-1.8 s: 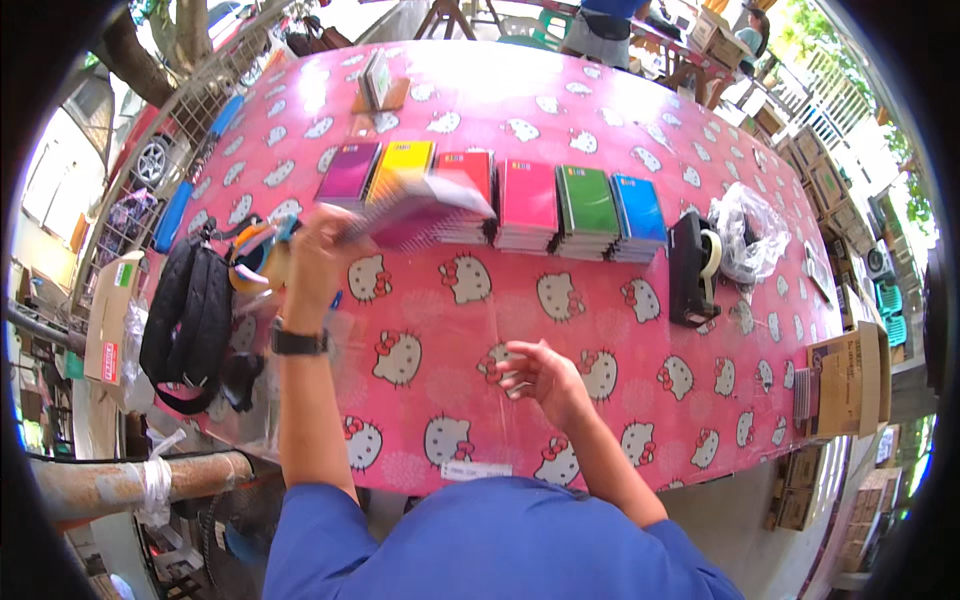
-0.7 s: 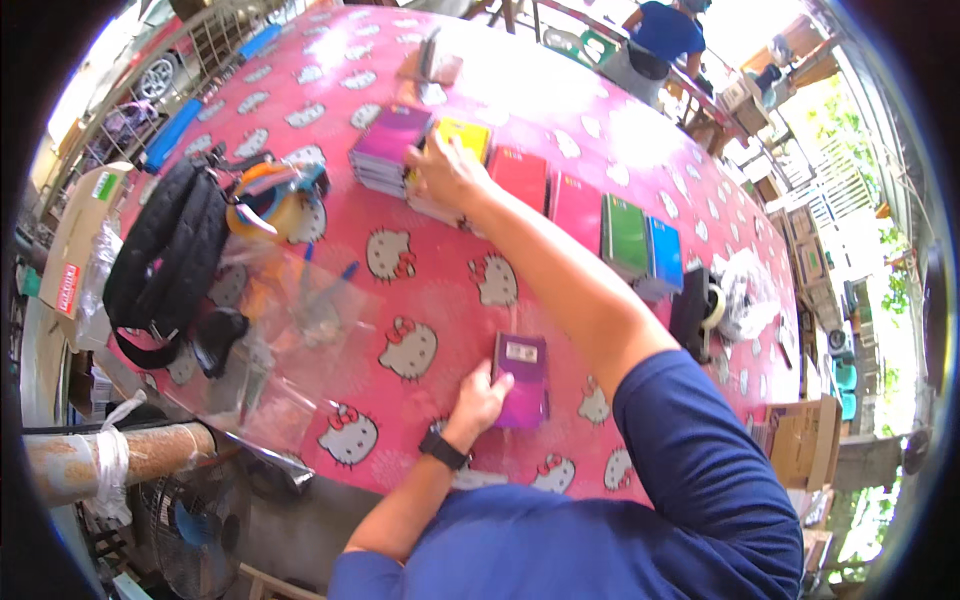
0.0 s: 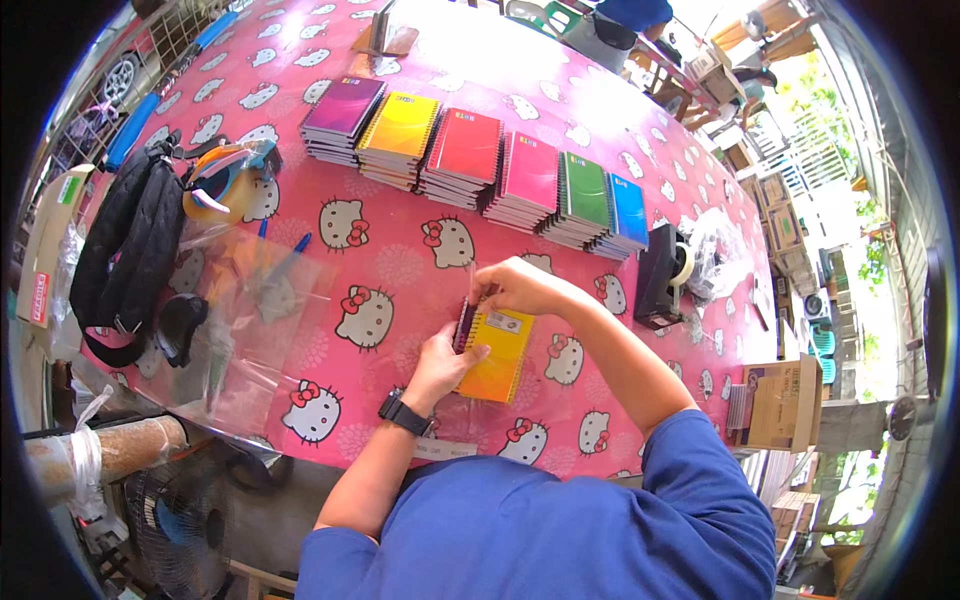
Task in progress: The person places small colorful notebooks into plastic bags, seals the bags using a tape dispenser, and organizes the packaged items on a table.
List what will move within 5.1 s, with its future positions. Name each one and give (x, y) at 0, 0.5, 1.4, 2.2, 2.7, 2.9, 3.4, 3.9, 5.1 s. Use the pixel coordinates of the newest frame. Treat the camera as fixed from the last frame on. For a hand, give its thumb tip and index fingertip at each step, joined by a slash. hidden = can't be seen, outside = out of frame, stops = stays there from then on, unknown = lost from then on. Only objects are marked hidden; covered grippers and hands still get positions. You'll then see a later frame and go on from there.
yellow spiral notebook: (497, 354) (489, 350) (469, 324) (476, 322) (474, 318) (469, 318) (467, 317) hidden hidden
red spiral notebook: (465, 145) (471, 138) (490, 359) (492, 359) (521, 374) (517, 361) (515, 360) (455, 318) hidden
pink spiral notebook: (531, 169) (531, 169) (531, 169) (562, 156) (497, 369) (486, 357) (484, 354) (468, 325) hidden
green spiral notebook: (585, 190) (585, 190) (585, 190) (585, 190) (585, 190) (585, 190) (571, 279) (487, 354) hidden
blue spiral notebook: (627, 208) (627, 208) (627, 208) (627, 208) (627, 208) (627, 208) (627, 208) (631, 208) (502, 393)
left hand: (483, 341)/(473, 329) (473, 345)/(469, 332) (481, 348)/(461, 327) (478, 343)/(463, 323) (481, 345)/(465, 322) (477, 345)/(462, 322) (471, 341)/(461, 322) (481, 355)/(461, 319) (482, 391)/(473, 324)
right hand: (484, 305)/(476, 294) (425, 193)/(416, 158) (493, 253)/(491, 230) (539, 160)/(547, 143) (491, 318)/(481, 305) (544, 219)/(552, 196) (590, 248)/(588, 237) (611, 239)/(625, 218) (496, 399)/(519, 333)

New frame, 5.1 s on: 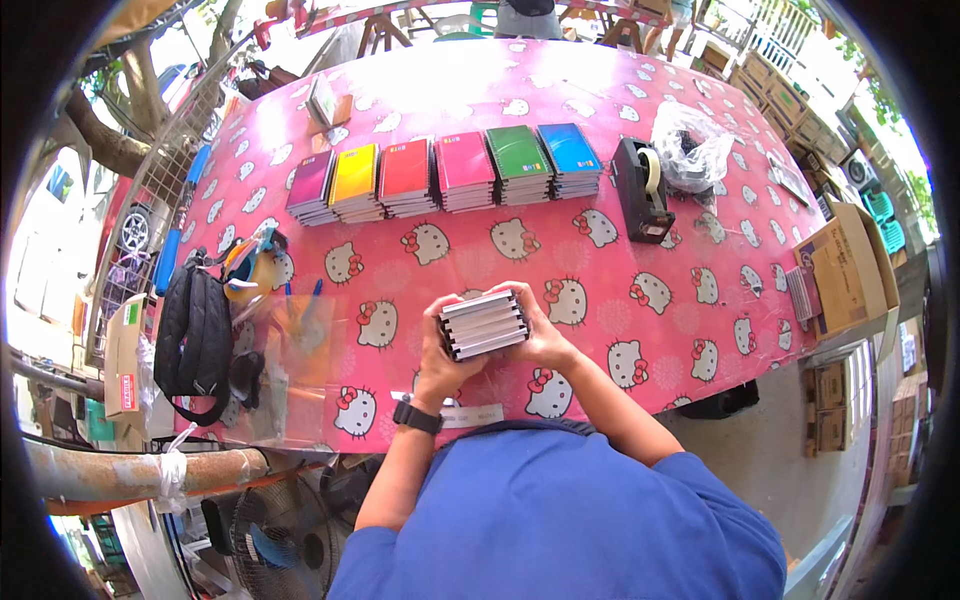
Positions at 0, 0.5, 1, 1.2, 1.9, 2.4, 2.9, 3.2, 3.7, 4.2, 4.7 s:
blue spiral notebook: (486, 343) (476, 323) (462, 316) (465, 314) (467, 312) (462, 315) (462, 317) (466, 313) (466, 314) (469, 315) (474, 309)
clear plastic wrapper: (518, 375) (518, 375) (518, 375) (528, 305) (466, 294) (481, 298) (473, 305) (468, 302) (449, 312) (467, 315) (475, 306)
left hand: (484, 353)/(449, 296) (469, 312)/(448, 297) (441, 303)/(403, 303) (448, 314)/(421, 309) (440, 256)/(391, 224) (475, 321)/(418, 300) (461, 319)/(426, 301) (405, 337)/(387, 327) (427, 364)/(414, 338) (427, 336)/(426, 318) (460, 335)/(439, 294)
right hand: (493, 354)/(494, 290) (478, 325)/(479, 278) (514, 287)/(534, 273) (543, 298)/(553, 290) (489, 357)/(479, 345) (503, 309)/(506, 295) (462, 312)/(466, 269) (461, 314)/(465, 271) (446, 309)/(458, 298) (448, 306)/(461, 308) (492, 352)/(465, 284)

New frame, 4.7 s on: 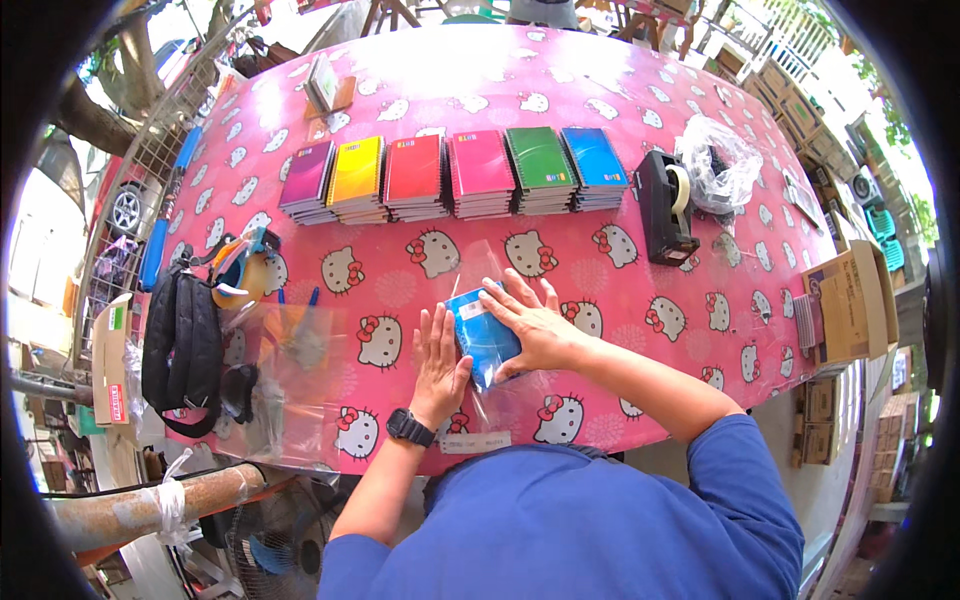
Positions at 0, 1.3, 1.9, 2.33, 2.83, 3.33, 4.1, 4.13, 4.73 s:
blue spiral notebook: (487, 333) hidden (493, 330) (492, 329) (493, 346) (510, 383) (506, 382) (507, 381) (521, 378)
clear plastic wrapper: (489, 330) hidden (491, 333) (492, 332) (489, 324) (507, 359) (504, 360) (504, 358) (516, 354)
right hand: (502, 375)/(478, 302) (685, 218)/(696, 210) (490, 317)/(503, 289) (546, 352)/(548, 323) (532, 369)/(525, 297) (533, 397)/(531, 319) (562, 406)/(514, 397) (561, 407)/(511, 398) (701, 226)/(701, 226)

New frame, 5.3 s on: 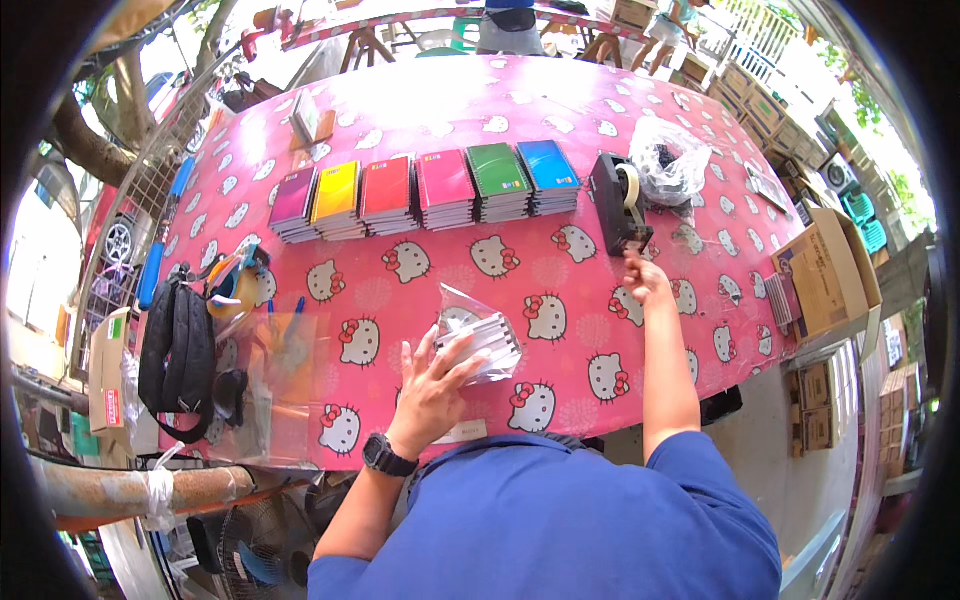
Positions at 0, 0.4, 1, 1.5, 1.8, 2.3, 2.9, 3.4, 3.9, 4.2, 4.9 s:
blue spiral notebook: (487, 360) (479, 364) (473, 356) (478, 359) (473, 368) (472, 371) (466, 375) (468, 373) (473, 374) (477, 370) (520, 359)
clear plastic wrapper: (478, 337) (472, 341) (463, 330) (472, 343) (470, 352) (472, 356) (470, 360) (473, 360) (475, 361) (482, 358) (523, 357)
left hand: (452, 394)/(482, 357) (450, 404)/(480, 355) (484, 373)/(486, 355) (470, 343)/(466, 324) (488, 370)/(476, 335) (467, 354)/(457, 324) (498, 413)/(486, 361) (497, 421)/(488, 361) (498, 413)/(495, 363) (495, 414)/(492, 360) (510, 370)/(527, 315)
right hand: (628, 247)/(626, 253) (455, 330)/(473, 329) (494, 374)/(489, 364) (476, 346)/(471, 328) (495, 391)/(470, 343) (475, 364)/(493, 350) (508, 302)/(505, 297) (628, 211)/(633, 214) (531, 268)/(532, 273) (473, 358)/(507, 323) (550, 348)/(558, 335)

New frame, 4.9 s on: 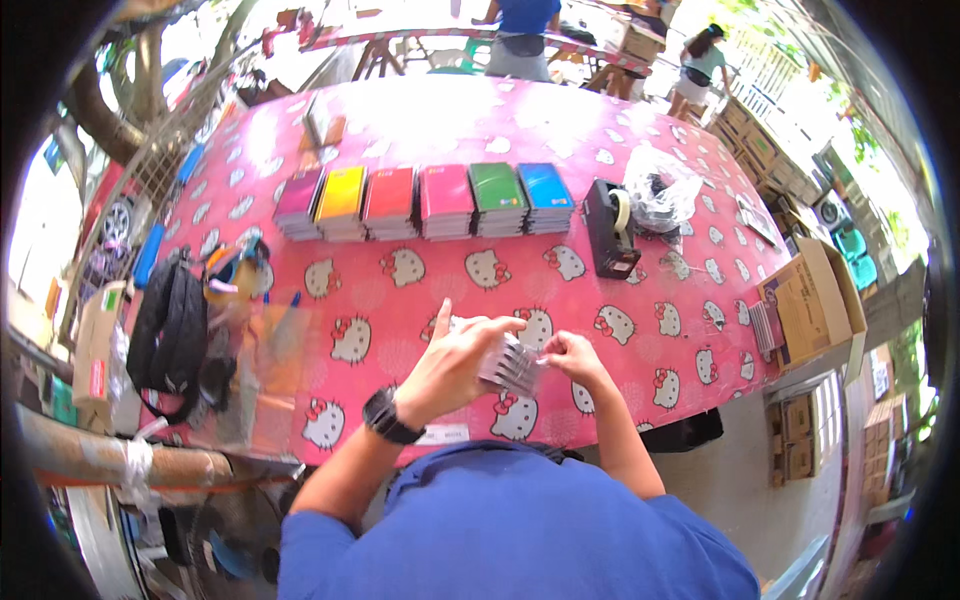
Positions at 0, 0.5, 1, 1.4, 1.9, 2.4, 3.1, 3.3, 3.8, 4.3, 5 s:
blue spiral notebook: (509, 367) (476, 340) (465, 336) (458, 333) (453, 338) (449, 335) (453, 334) (451, 341) (451, 346) stops
clear plastic wrapper: (511, 366) (475, 354) (465, 351) (461, 348) (450, 355) (448, 353) (452, 356) (450, 357) (454, 352) stops
left hand: (498, 375)/(518, 321) (485, 390)/(427, 300) (474, 397)/(423, 318) (437, 314)/(436, 292) (403, 374)/(414, 369) (424, 385)/(423, 359) (405, 404)/(431, 366) (418, 405)/(461, 369) (444, 397)/(454, 374) (439, 400)/(454, 373) (453, 399)/(470, 367)
right hand: (537, 362)/(546, 350) (485, 396)/(490, 323) (478, 393)/(477, 328) (494, 307)/(506, 300) (494, 403)/(471, 378) (498, 408)/(458, 376) (502, 411)/(453, 384) (495, 416)/(449, 388) (542, 262)/(533, 258) (629, 239)/(630, 245) (448, 350)/(467, 344)

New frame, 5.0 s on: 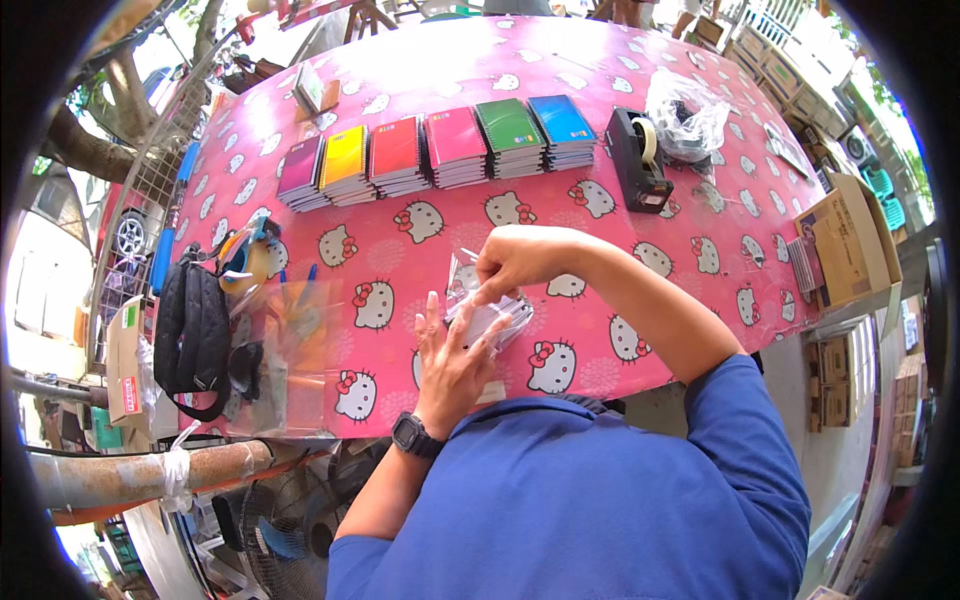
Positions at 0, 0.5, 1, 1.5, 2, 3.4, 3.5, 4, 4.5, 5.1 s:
left hand: (487, 355)/(503, 321) (489, 347)/(485, 316) (462, 315)/(450, 293) (485, 296)/(479, 286) (484, 305)/(474, 290) (479, 319)/(476, 271) (481, 318)/(480, 272) (497, 365)/(484, 288) (481, 321)/(481, 304) (518, 357)/(498, 310)
right hand: (477, 306)/(497, 296) (536, 337)/(525, 310) (484, 293)/(479, 284) (500, 289)/(494, 270) (485, 268)/(481, 261) (502, 300)/(492, 289) (503, 296)/(493, 285) (515, 359)/(492, 311) (497, 335)/(505, 326) (489, 296)/(491, 284)

